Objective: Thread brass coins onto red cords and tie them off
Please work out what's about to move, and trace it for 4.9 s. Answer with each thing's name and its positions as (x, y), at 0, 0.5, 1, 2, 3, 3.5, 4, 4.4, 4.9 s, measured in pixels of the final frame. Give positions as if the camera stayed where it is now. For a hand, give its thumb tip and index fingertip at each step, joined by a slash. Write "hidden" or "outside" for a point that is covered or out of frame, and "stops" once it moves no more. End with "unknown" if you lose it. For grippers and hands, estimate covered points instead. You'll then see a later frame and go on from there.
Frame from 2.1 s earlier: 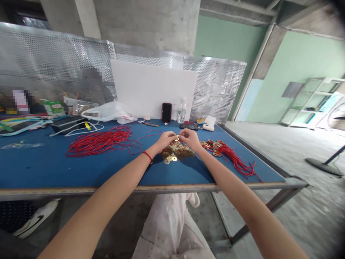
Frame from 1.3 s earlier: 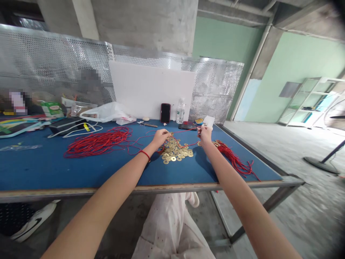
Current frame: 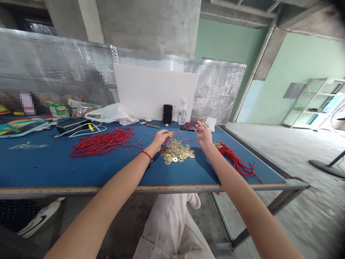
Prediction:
red cord strung with brass coins: (169, 137) (172, 138) (174, 139) (175, 139) (178, 140) (172, 141) (168, 140) (169, 140) (173, 142)
left hand: (173, 134)/(171, 135) (172, 137)/(172, 139) (174, 137)/(173, 139) (176, 138)/(175, 139) (179, 138)/(178, 140) (177, 137)/(175, 138) (172, 135)/(171, 135) (172, 136)/(172, 136) (178, 139)/(177, 139)
right hand: (198, 128)/(201, 123) (188, 129)/(185, 130) (178, 142)/(178, 134) (180, 139)/(181, 132) (180, 134)/(182, 138) (210, 130)/(211, 129) (180, 148)/(182, 145) (182, 149)/(183, 146) (182, 138)/(183, 136)

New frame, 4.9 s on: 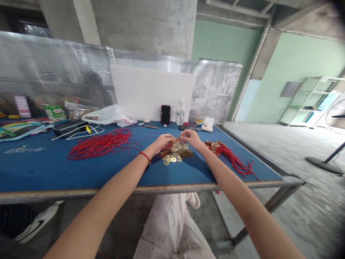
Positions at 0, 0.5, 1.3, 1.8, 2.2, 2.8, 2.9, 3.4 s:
right hand: (180, 138)/(181, 136) (179, 138)/(180, 137) (178, 142)/(177, 142) (190, 125)/(191, 132) (203, 119)/(203, 127) (199, 125)/(201, 125) (199, 126)/(201, 125) (183, 135)/(183, 134)

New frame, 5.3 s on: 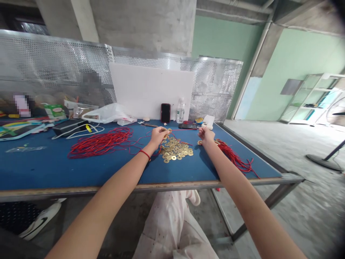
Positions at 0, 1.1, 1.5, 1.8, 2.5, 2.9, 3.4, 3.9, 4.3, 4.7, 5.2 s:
red cord strung with brass coins: (166, 136) (166, 138) (171, 138) (173, 138) (175, 138) (176, 138) (177, 139) (169, 139) (172, 143) stops
left hand: (171, 132)/(168, 133) (171, 133)/(168, 134) (172, 136)/(171, 137) (173, 136)/(172, 137) (174, 137)/(173, 138) (177, 137)/(175, 139) (178, 138)/(176, 140) (173, 133)/(172, 133) (177, 138)/(176, 139) (176, 139)/(176, 139) (178, 136)/(178, 138)
right hand: (200, 125)/(201, 127) (191, 124)/(189, 121) (187, 125)/(185, 128) (177, 136)/(180, 143) (178, 138)/(180, 144) (178, 136)/(181, 140) (177, 137)/(178, 138) (203, 127)/(205, 127) (179, 131)/(178, 131) (178, 133)/(182, 139) (177, 134)/(178, 136)

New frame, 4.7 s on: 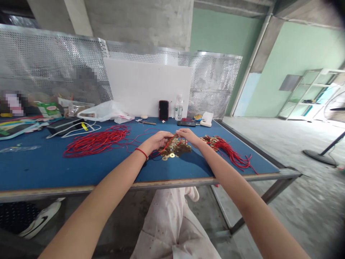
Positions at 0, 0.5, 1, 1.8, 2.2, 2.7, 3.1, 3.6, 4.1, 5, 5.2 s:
brass coin: hidden hidden hidden hidden hidden hidden (181, 143) (179, 137) (176, 136) (175, 134) (173, 133)
left hand: (174, 136)/(174, 137) (176, 133)/(176, 136) (175, 135)/(175, 135) (176, 144)/(176, 141) (176, 141)/(175, 140) (175, 140)/(174, 139) (175, 141)/(174, 139) (177, 142)/(176, 140) (178, 139)/(176, 139) (176, 134)/(173, 136) (175, 133)/(173, 134)
right hand: (176, 131)/(180, 136) (175, 131)/(176, 133) (179, 133)/(177, 133) (182, 147)/(180, 144) (182, 147)/(182, 146) (183, 149)/(181, 148) (182, 147)/(183, 146) (178, 138)/(178, 136) (174, 139)/(176, 138) (180, 132)/(182, 136) (187, 123)/(190, 127)

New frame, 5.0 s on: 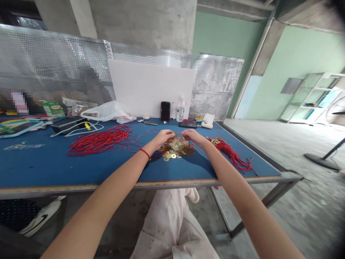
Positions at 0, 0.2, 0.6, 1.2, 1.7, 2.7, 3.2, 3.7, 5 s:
right hand: (182, 133)/(184, 137) (189, 124)/(192, 128) (195, 119)/(195, 121) (180, 134)/(180, 134) (180, 134)/(179, 134) (185, 130)/(184, 131) (196, 128)/(198, 129) (174, 140)/(176, 141) (176, 135)/(181, 143)

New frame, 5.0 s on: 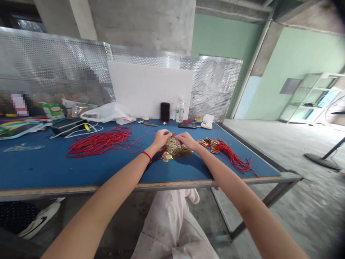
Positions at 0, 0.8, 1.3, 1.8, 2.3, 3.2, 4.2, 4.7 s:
left hand: (173, 134)/(172, 135) (174, 134)/(173, 136) (177, 134)/(176, 137) (180, 137)/(178, 139) (179, 135)/(177, 138) (173, 133)/(171, 135) (174, 135)/(174, 134) (174, 135)/(174, 134)
right hand: (176, 136)/(181, 144) (175, 137)/(179, 144) (177, 135)/(182, 133) (178, 136)/(179, 138) (204, 126)/(206, 127) (179, 130)/(180, 137) (182, 131)/(179, 129) (179, 133)/(178, 134)

